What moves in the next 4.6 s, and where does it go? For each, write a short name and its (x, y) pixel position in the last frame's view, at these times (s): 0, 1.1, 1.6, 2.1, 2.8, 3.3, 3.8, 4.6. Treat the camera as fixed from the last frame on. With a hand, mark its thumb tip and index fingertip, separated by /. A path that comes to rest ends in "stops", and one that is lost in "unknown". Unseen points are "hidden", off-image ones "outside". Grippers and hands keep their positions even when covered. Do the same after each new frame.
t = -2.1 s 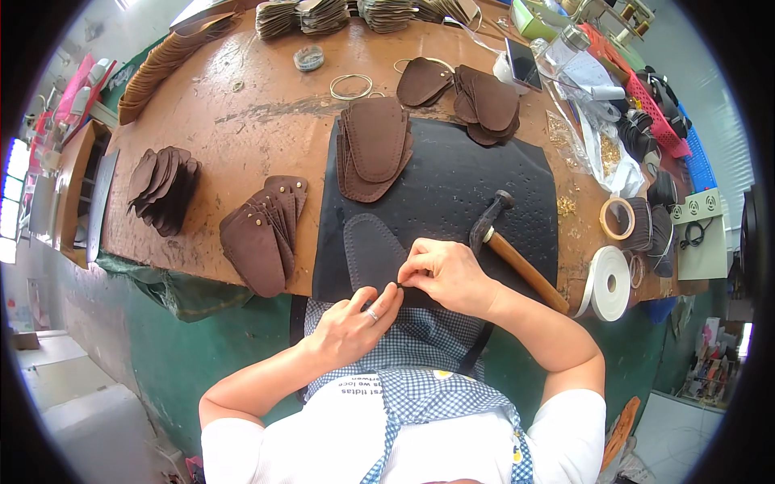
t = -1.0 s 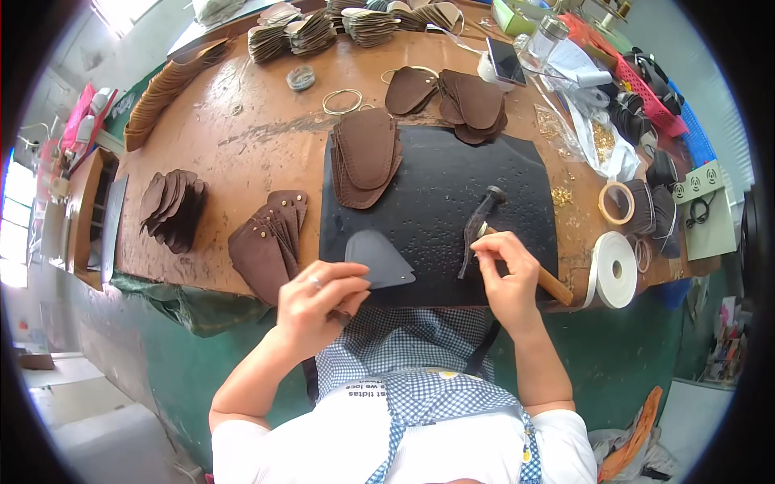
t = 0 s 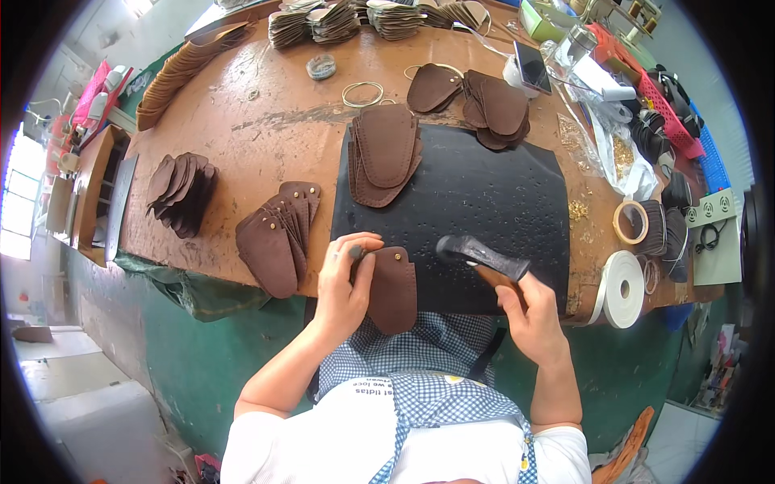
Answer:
hammer with wooden handle: (494, 273) (480, 262) (548, 260) (515, 253) (525, 261) stops
brown leather piece with dark backing: (390, 289) (400, 301) (401, 299) (391, 289) (385, 297) (279, 252) stops
brown leather piece with dark backing: (386, 144) (386, 144) (386, 144) (386, 144) (386, 144) (386, 144) (390, 147) (426, 302)
small metal setting punch: (356, 254) (402, 248) (405, 245) (344, 231) (349, 261) hidden hidden (386, 260)
left hand: (372, 252)/(374, 243) (405, 255)/(398, 249) (408, 253)/(397, 250) (369, 233)/(370, 233) (363, 274)/(351, 268) (262, 207)/(244, 191) (391, 142)/(384, 112) (424, 274)/(425, 268)
right hand: (499, 289)/(503, 282) (490, 279)/(493, 255) (539, 284)/(523, 270) (519, 269)/(527, 235) (580, 220)/(583, 216) (587, 219)/(590, 220) (588, 230)/(589, 225) (454, 275)/(454, 266)

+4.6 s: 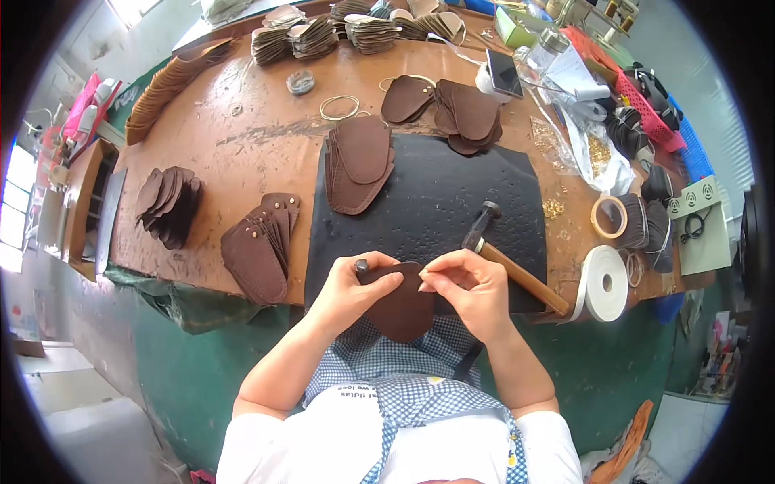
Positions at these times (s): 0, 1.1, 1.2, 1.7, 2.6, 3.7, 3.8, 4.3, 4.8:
brown leather piece with dark backing: (401, 304) (403, 307) (398, 304) (391, 295) (393, 302) (378, 228) (368, 248) (357, 262) (362, 257)
small metal setting punch: (362, 266) (396, 283) (382, 263) (372, 253) (374, 259) hidden hidden hidden hidden
small brass stud: (423, 286) hidden hidden (409, 270) (409, 281) hidden hidden hidden hidden
left hand: (399, 277)/(401, 272) (409, 291)/(411, 278) (410, 282)/(410, 273) (404, 269)/(401, 264) (403, 280)/(398, 273) (355, 261)/(372, 253) (362, 286)/(378, 274) (360, 313)/(374, 297) (362, 316)/(382, 293)
right hand: (428, 278)/(428, 269) (421, 290)/(424, 281) (416, 284)/(419, 274) (415, 276)/(416, 259) (411, 282)/(417, 261) (564, 178)/(566, 179) (560, 170)/(563, 170) (550, 170)/(553, 169) (574, 173)/(577, 173)

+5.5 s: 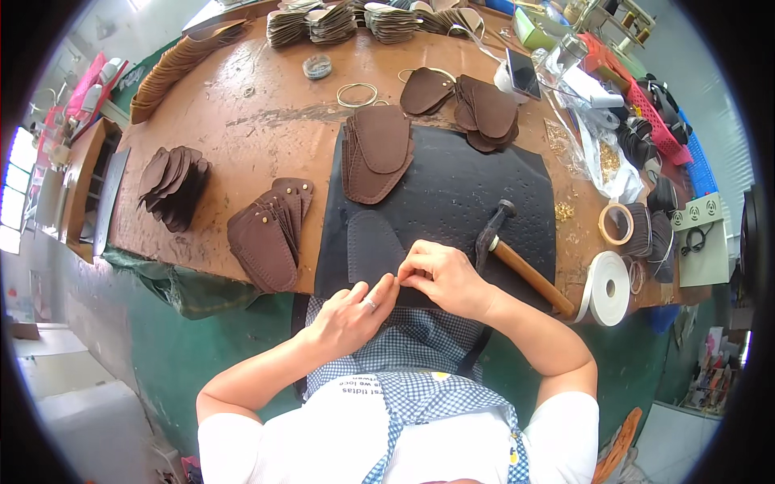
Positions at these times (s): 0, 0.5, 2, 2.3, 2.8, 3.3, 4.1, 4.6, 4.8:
left hand: (373, 312)/(393, 283) (370, 316)/(392, 291) (375, 316)/(395, 290) (378, 318)/(398, 291) (377, 318)/(397, 293) (376, 320)/(398, 289) (365, 315)/(388, 292) (365, 318)/(388, 292) (356, 310)/(369, 284)
right hand: (406, 280)/(405, 276) (400, 280)/(400, 276) (407, 277)/(406, 273) (407, 277)/(406, 273) (407, 280)/(408, 276) (418, 271)/(413, 262) (398, 278)/(400, 276) (400, 277)/(399, 275) (406, 280)/(407, 270)

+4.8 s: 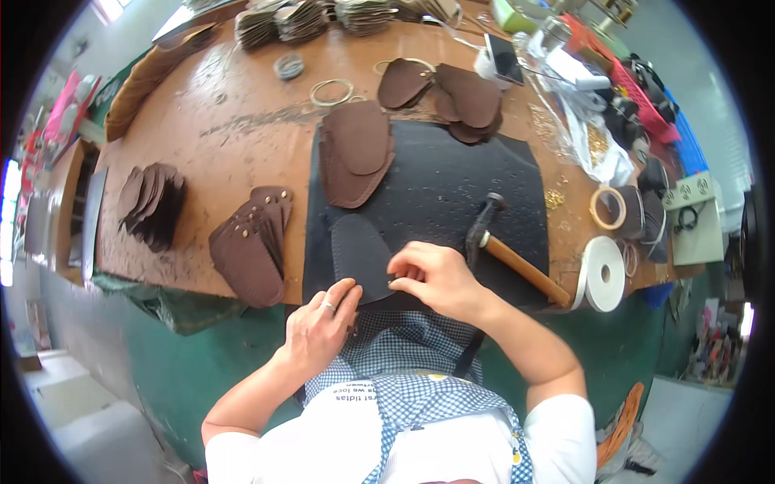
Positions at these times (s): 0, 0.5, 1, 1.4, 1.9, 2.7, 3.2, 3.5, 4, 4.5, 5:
hammer with wooden handle: (501, 252) (501, 252) (500, 249) (513, 260) (458, 295) (460, 295) (459, 295) (457, 296) (459, 294) (487, 266) (586, 302)
brown leather piece with dark backing: (362, 258) (361, 305) (370, 294) (370, 294) (374, 299) (375, 299) (371, 297) (371, 297) (376, 300) (379, 302) (382, 302)
small metal setting punch: (351, 329) (297, 322) (310, 248) (324, 259) (369, 260) (368, 266) (319, 242) (343, 246) (367, 247) (380, 252) (389, 248)
small brass stud: hidden (383, 281) (381, 261) stops
left hand: (347, 317)/(358, 291) (323, 294)/(319, 286) (321, 250)/(332, 242) (328, 259)/(332, 250) (366, 267)/(376, 253) (367, 269)/(375, 255) (328, 245)/(332, 234) (361, 250)/(359, 241) (378, 257)/(375, 246) (384, 260)/(379, 251) (391, 258)/(381, 256)
right hand: (396, 284)/(396, 273) (473, 268)/(474, 264) (511, 267)/(522, 250) (511, 273)/(520, 269) (453, 309)/(463, 300) (453, 307)/(463, 299) (453, 306)/(464, 299) (455, 306)/(465, 300) (455, 306)/(465, 300) (487, 283)/(481, 251) (533, 324)/(525, 277)

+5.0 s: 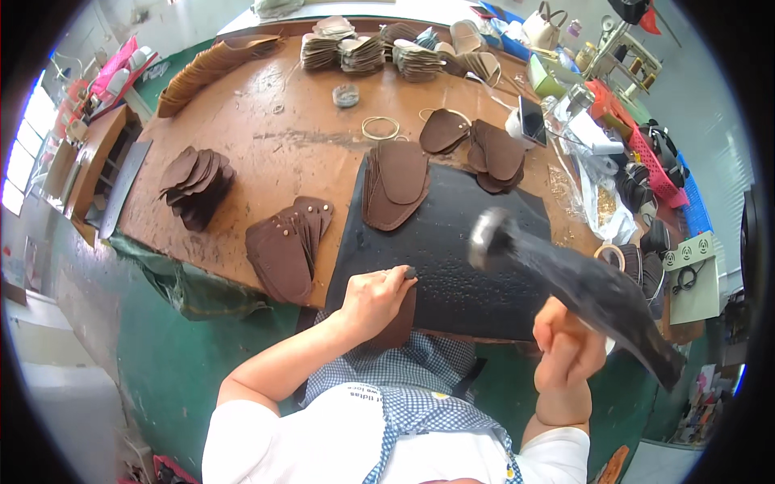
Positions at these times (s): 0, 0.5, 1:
hammer with wooden handle: (569, 302) (512, 278) (519, 287)
small metal setting punch: (411, 272) (351, 240) (380, 278)
left hand: (411, 281)/(403, 278) (365, 252)/(376, 253) (392, 287)/(380, 273)
right hand: (527, 328)/(523, 288) (514, 297)/(528, 269) (451, 290)/(448, 278)

